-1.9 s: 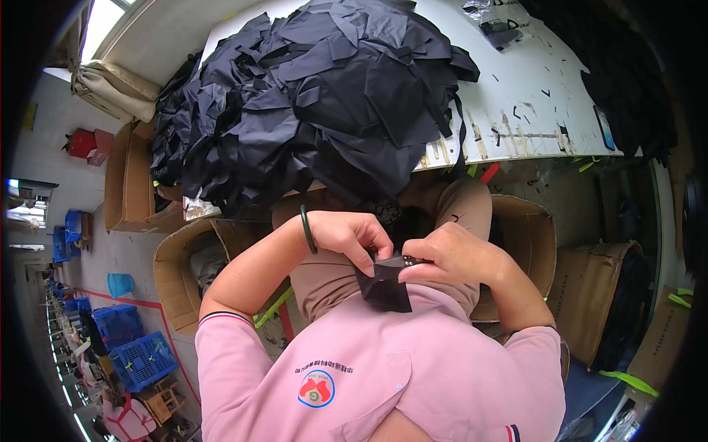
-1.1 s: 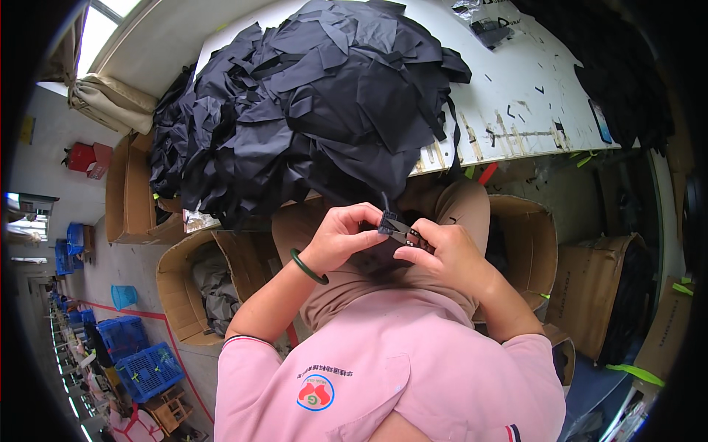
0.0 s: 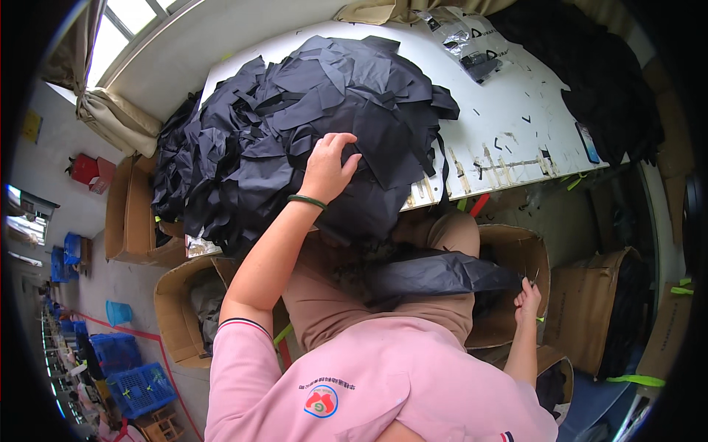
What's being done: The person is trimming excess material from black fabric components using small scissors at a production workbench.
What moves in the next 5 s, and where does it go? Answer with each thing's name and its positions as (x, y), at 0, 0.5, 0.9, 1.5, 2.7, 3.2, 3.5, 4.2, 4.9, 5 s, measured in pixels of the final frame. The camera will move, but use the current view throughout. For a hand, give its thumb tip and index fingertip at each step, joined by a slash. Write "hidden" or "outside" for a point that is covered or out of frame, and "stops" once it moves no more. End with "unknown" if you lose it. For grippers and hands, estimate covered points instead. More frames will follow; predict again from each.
small scissors: (534, 281) (514, 299) (505, 226) (401, 261) (392, 188) (379, 172) (433, 218) (456, 196) (469, 222) (465, 231)
black fabric piece: (442, 274) (486, 283) hidden hidden hidden hidden hidden hidden hidden hidden
black fabric piece: (376, 138) (380, 148) (353, 195) (349, 277) (329, 302) (221, 370) (363, 238) (414, 270) (381, 223) (374, 220)
left hand: (359, 159)/(353, 139) (369, 155)/(365, 152) (327, 199)/(359, 183) (335, 279)/(366, 266) (291, 328)/(299, 329) (168, 315)/(173, 329) (318, 191)/(322, 180) (399, 246)/(407, 242) (334, 222)/(326, 201) (323, 214)/(312, 195)
right hand: (527, 277)/(528, 286) (509, 299)/(508, 300) (481, 224)/(481, 206) (377, 274)/(382, 270) (379, 194)/(370, 187) (368, 176)/(365, 170) (445, 206)/(407, 200) (432, 195)/(433, 193) (425, 228)/(435, 201) (422, 237)/(432, 209)

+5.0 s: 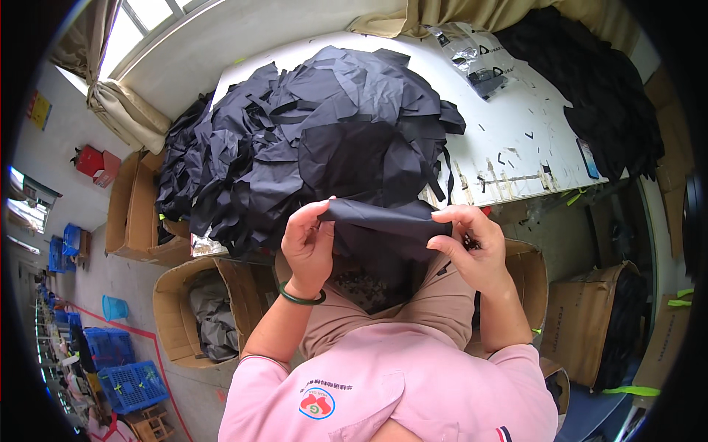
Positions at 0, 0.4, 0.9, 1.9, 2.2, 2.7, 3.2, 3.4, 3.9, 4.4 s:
small scissors: (469, 240) (485, 230) (479, 204) (414, 248) (415, 250) (416, 246) (409, 225) (397, 256) (382, 262) (386, 262)
black fabric piece: (385, 227) (417, 244) (405, 244) (380, 275) (385, 278) (383, 283) (377, 273) stops
left hand: (334, 220)/(325, 201) (384, 256)/(382, 217) (374, 260)/(347, 207) (368, 256)/(369, 246) (370, 251)/(374, 243) (378, 274)/(381, 264) (368, 266)/(366, 260) (363, 255)/(361, 252) (368, 259)/(364, 256) (369, 263)/(366, 259)
right hand: (429, 245)/(440, 219) (442, 233)/(451, 214) (449, 206)/(458, 193) (391, 258)/(398, 248) (389, 260)/(398, 252) (391, 265)/(396, 258) (399, 237)/(410, 222) (387, 267)/(390, 270) (369, 275)/(386, 274) unknown

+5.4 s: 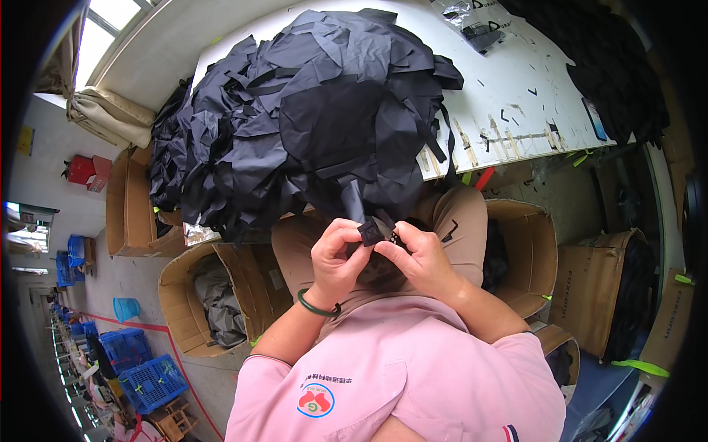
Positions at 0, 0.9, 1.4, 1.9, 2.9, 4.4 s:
small scissors: (391, 234) (398, 251) (409, 264) (402, 273) (400, 244) (553, 220)
black fabric piece: (374, 252) (385, 260) (376, 280) (373, 289) (382, 257) (446, 248)
left hand: (371, 246)/(369, 240) (374, 265)/(378, 259) (366, 274)/(374, 268) (369, 287)/(374, 285) (378, 241)/(383, 233) (364, 190)/(361, 177)
right hand: (378, 248)/(395, 246) (394, 269)/(411, 256) (408, 284)/(419, 268) (403, 295)/(414, 273) (394, 263)/(412, 248) (544, 222)/(547, 225)

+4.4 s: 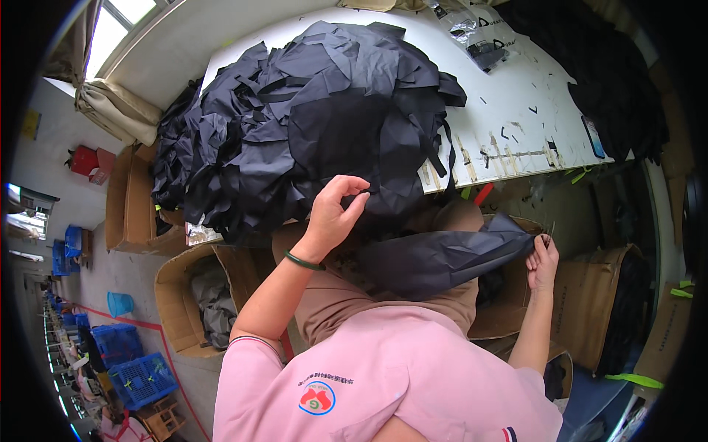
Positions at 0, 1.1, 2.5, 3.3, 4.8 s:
small scissors: (548, 235) (445, 192) (428, 148) (395, 215) (411, 194)
black fabric piece: (343, 149) (355, 194) (379, 197) (374, 249) (379, 247)
left hand: (367, 200)/(365, 187) (313, 160)/(311, 128) (353, 225)/(357, 208) (358, 232)/(342, 195) (362, 236)/(357, 235)
right hand: (539, 237)/(542, 240) (417, 191)/(445, 133) (412, 152)/(420, 147) (377, 229)/(387, 216) (395, 214)/(406, 201)

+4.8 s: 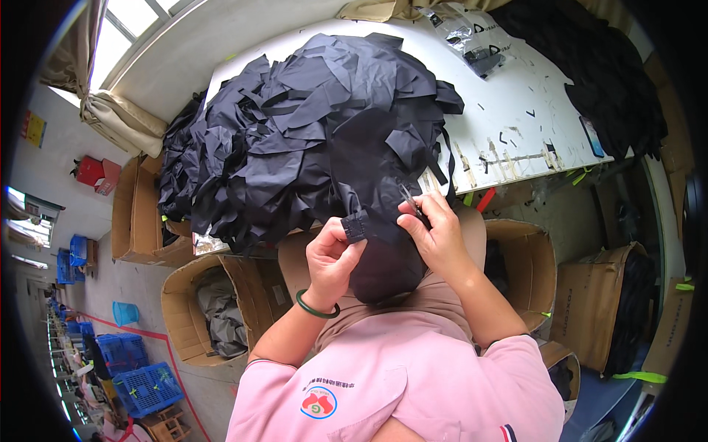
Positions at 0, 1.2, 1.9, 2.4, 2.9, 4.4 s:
small scissors: (412, 201) (383, 249) (399, 255) (398, 258) (400, 262) (398, 287)
black fabric piece: (383, 254) (372, 268) (380, 267) (383, 271) (385, 275) (385, 310)
left hand: (365, 244)/(360, 242) (369, 254)/(365, 248) (369, 266)/(370, 262) unknown
right hand: (397, 221)/(407, 209) (372, 263)/(388, 259) (392, 273)/(411, 267) (393, 277)/(412, 267) (395, 279)/(415, 271) (398, 304)/(416, 287)

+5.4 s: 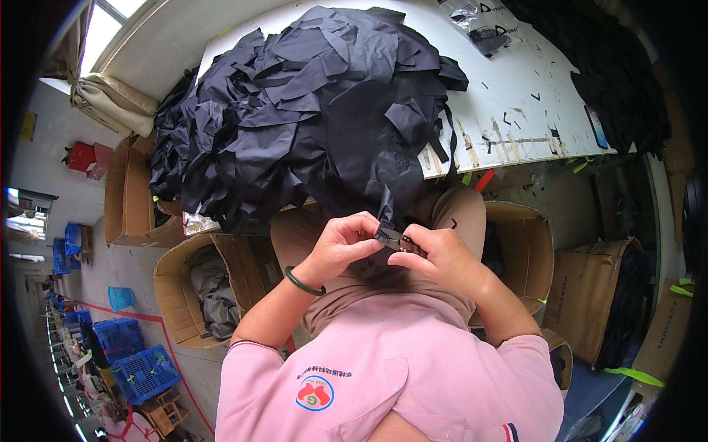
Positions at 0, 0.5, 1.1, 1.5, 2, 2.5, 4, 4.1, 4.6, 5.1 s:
small scissors: (403, 242) (417, 233) (406, 243) (408, 245) (510, 224) (525, 302) (619, 197) (660, 231) (590, 189) (480, 142)
black fabric piece: (381, 252) (385, 250) (386, 251) (385, 254) (434, 244) (488, 259) hidden hidden hidden hidden
black fabric piece: (367, 137) (367, 137) (367, 137) (367, 137) (367, 137) (370, 134) (519, 193) (563, 207) (525, 234) (441, 206)
black fabric piece with strap: hidden hidden hidden hidden hidden hidden (373, 154) (381, 150) outside (307, 40)
left hand: (380, 245)/(385, 240) (384, 248)/(389, 242) (388, 246)/(391, 241) (388, 249)/(391, 244) (407, 231)/(409, 211) (405, 181)/(414, 170) (383, 199)/(390, 174) (377, 193)/(384, 178) (195, 11)/(193, 10) (336, 136)/(343, 121)
right hand: (395, 262)/(411, 249) (405, 254)/(427, 247) (401, 262)/(424, 250) (401, 262)/(424, 251) (494, 231)/(496, 232) (523, 293)/(525, 297) (601, 204)/(591, 155) (632, 226)/(623, 182) (573, 207)/(553, 154) (453, 164)/(416, 130)

